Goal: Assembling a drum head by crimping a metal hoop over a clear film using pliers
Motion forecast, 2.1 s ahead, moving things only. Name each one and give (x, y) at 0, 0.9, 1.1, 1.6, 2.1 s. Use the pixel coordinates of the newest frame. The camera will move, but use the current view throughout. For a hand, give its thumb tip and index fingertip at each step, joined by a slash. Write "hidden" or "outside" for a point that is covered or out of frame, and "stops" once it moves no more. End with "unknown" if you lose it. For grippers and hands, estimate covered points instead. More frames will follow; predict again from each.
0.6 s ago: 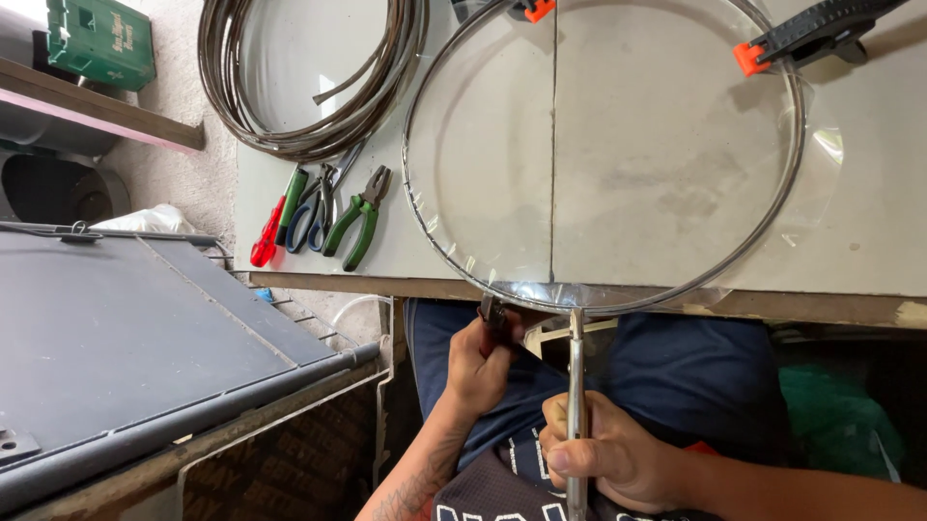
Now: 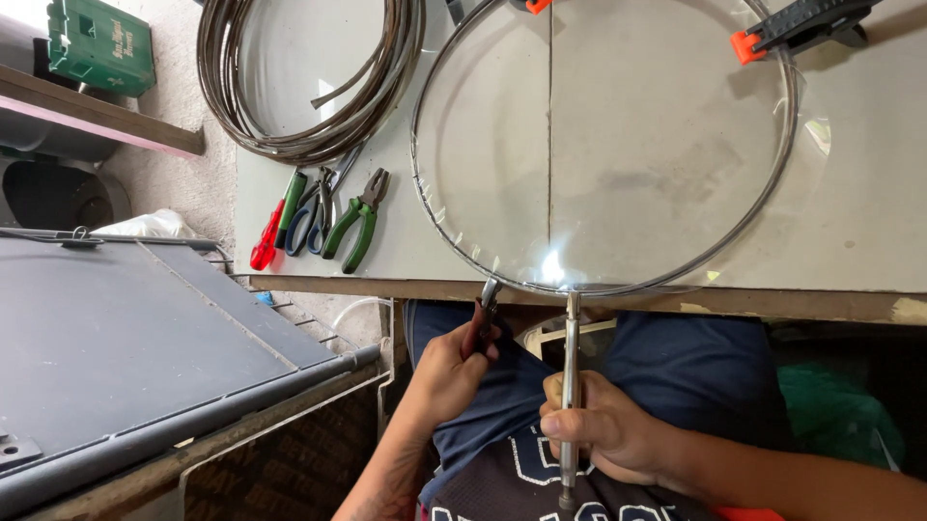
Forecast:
maroon-handled pliers: (482, 318) (457, 291) (446, 251) (437, 236) (437, 236)
silver locking pliers: (571, 394) (596, 328) (597, 322) (561, 375) (431, 380)
metal hoop with clear film: (604, 127) (623, 95) (622, 94) (609, 99) (609, 99)
left hand: (485, 354)/(496, 345) (454, 340)/(454, 316) (452, 298)/(431, 254) (537, 359)/(561, 338) (446, 334)/(462, 329)
right hand: (543, 426)/(581, 416) (566, 335)/(584, 348) (571, 329)/(586, 341) (544, 377)/(541, 348) (556, 422)/(551, 396)

